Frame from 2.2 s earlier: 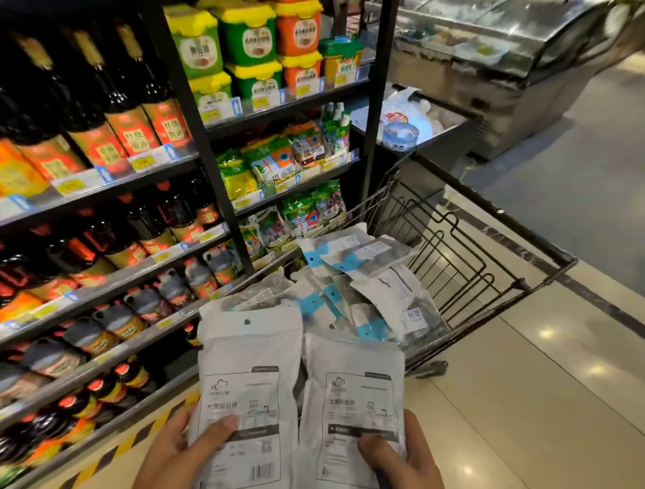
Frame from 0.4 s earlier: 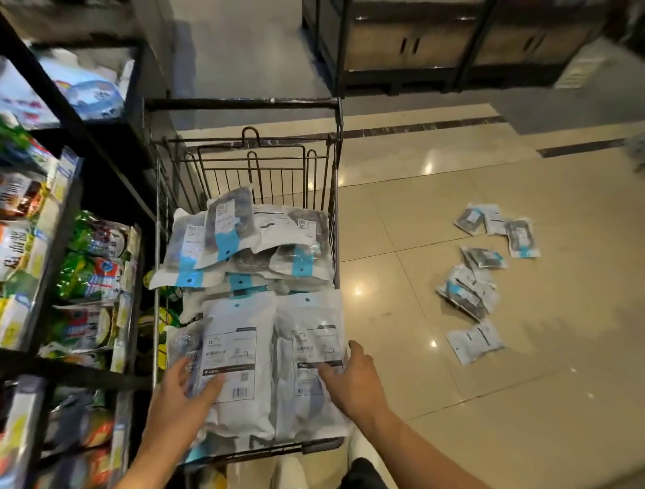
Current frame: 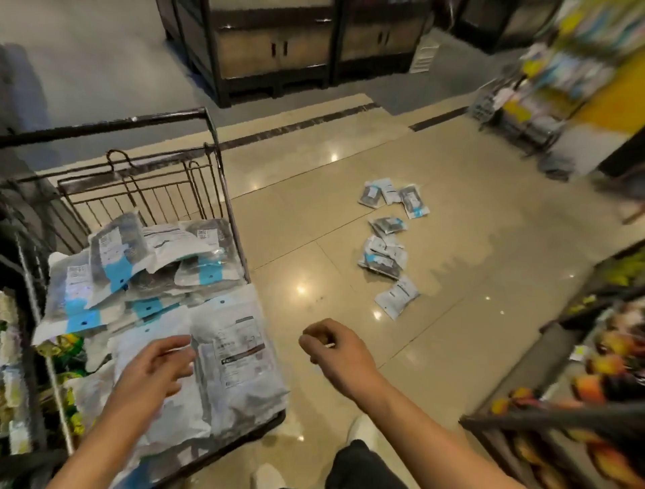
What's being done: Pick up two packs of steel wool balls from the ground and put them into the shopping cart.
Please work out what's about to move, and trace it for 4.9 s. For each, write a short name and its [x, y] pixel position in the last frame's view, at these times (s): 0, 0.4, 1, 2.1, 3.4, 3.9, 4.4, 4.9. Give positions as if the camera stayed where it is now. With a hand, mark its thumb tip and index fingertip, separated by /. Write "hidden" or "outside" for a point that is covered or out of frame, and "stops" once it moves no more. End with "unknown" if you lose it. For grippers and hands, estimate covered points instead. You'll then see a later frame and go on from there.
clear and blue steel wool pack: [381, 264] [381, 264] [381, 264] [381, 264] [389, 253] [423, 165] [442, 96] [441, 93]
white steel wool pack: [397, 297] [397, 297] [397, 297] [397, 297] [408, 277] [449, 188] [474, 129] [473, 99]
left hand: [190, 354]/[193, 344] [314, 320]/[317, 317] [398, 265]/[401, 266] [406, 216]/[408, 215] [391, 253]/[385, 249] [424, 167]/[420, 161] [448, 90]/[433, 103] [434, 99]/[430, 86]
right hand: [300, 336]/[302, 336] [446, 347]/[443, 345] [508, 277]/[504, 279] [435, 251]/[434, 254] [408, 271]/[416, 272] [444, 179]/[453, 180] [467, 121]/[469, 131] [471, 104]/[462, 103]

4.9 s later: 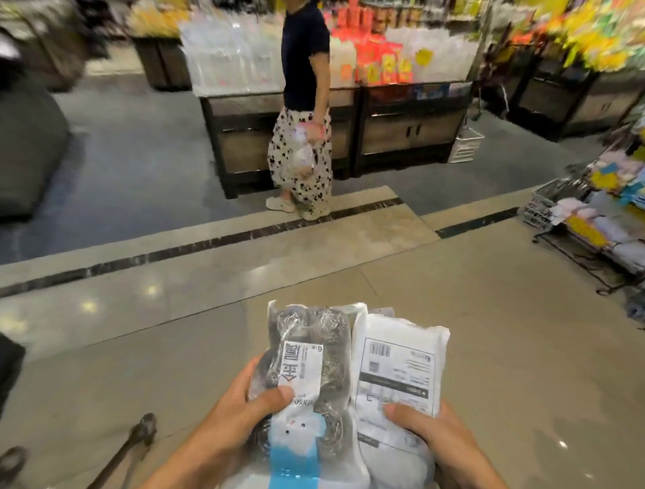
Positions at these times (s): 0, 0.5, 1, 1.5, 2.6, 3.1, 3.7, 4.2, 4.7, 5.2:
clear and blue steel wool pack: [305, 393] outside hidden outside outside outside outside outside hidden hidden
white steel wool pack: [397, 395] [223, 455] outside outside outside outside outside outside hidden hidden
left hand: [290, 403]/[286, 370] outside unknown
right hand: [373, 434]/[378, 391] outside/[221, 422] outside outside outside outside outside outside outside outside

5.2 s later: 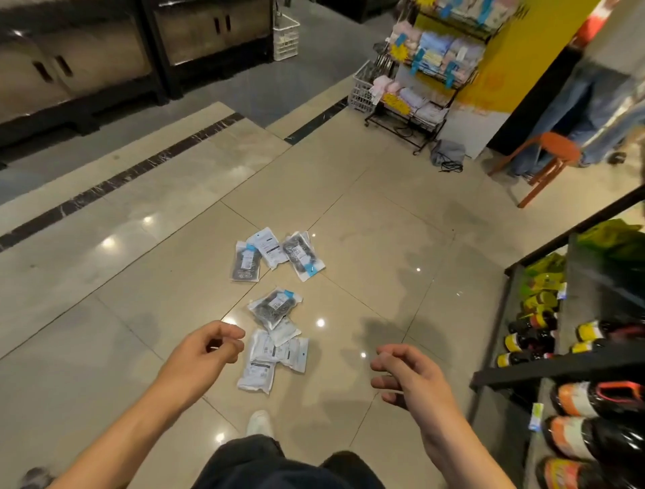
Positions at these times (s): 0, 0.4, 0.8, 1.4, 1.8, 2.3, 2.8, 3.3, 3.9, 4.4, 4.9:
clear and blue steel wool pack: [302, 255] [302, 255] [302, 255] [302, 255] [302, 255] [302, 255] [303, 255] [301, 219] [309, 159] [350, 158] [442, 246]
white steel wool pack: hidden [309, 238] [309, 238] [309, 238] [309, 238] [309, 238] [305, 236] [328, 195] [337, 118] [330, 124] [385, 196]
left hand: [232, 349]/[245, 340] [297, 256]/[310, 248] [349, 224]/[354, 219] [328, 190]/[332, 181] [304, 206]/[305, 201] [303, 249]/[290, 258] [305, 252]/[302, 254] [306, 213]/[299, 215] [321, 142]/[294, 154] [370, 120]/[333, 170] [453, 216]/[443, 262]
right hand: [380, 362]/[376, 357] [409, 274]/[405, 270] [434, 207]/[430, 204] [379, 169]/[379, 165] [344, 195]/[343, 192] [316, 236]/[318, 239] [308, 248]/[309, 247] [328, 195]/[326, 194] [333, 117]/[323, 111] [325, 118]/[311, 118] [384, 199]/[363, 203]

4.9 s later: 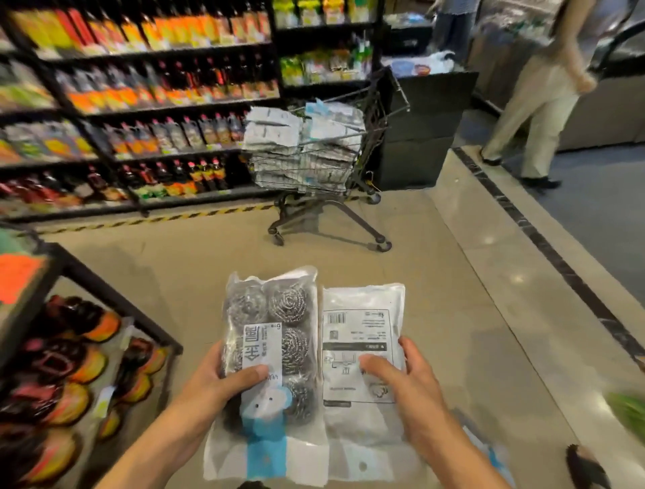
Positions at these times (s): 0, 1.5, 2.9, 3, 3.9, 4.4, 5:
clear and blue steel wool pack: [267, 373] hidden [308, 84] [315, 80] [341, 105] [343, 92] hidden
white steel wool pack: [365, 378] [216, 145] [322, 106] [326, 106] [340, 123] stops
right hand: [361, 364]/[372, 339] [205, 146]/[227, 151] [322, 99]/[331, 108] [329, 100]/[335, 108] [342, 119]/[349, 125] [344, 104]/[347, 105] [318, 141]/[319, 140]

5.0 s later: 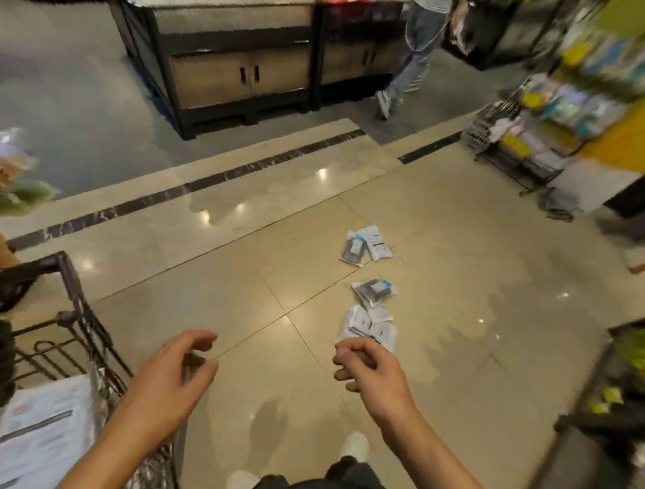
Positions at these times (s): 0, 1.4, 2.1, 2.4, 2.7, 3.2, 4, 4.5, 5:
clear and blue steel wool pack: [354, 249] [354, 249] [354, 249] [354, 249] [354, 249] [357, 248] [367, 244] [404, 188] [465, 202]
white steel wool pack: [375, 242] [375, 242] [375, 242] [375, 242] [375, 242] [375, 242] [393, 212] [433, 131] [470, 128]
left hand: [217, 361]/[221, 338] [419, 187]/[422, 187] [470, 173]/[469, 172] [451, 161]/[449, 160] [416, 162]/[417, 161] [370, 228]/[364, 228] [381, 218]/[374, 227] [435, 144]/[426, 152] [507, 142]/[493, 156]
right hand: [338, 355]/[336, 353] [527, 228]/[524, 226] [547, 169]/[544, 167] [506, 152]/[504, 151] [456, 154]/[455, 154] [387, 218]/[389, 222] [392, 211]/[388, 211] [436, 129]/[430, 126] [472, 124]/[465, 122]

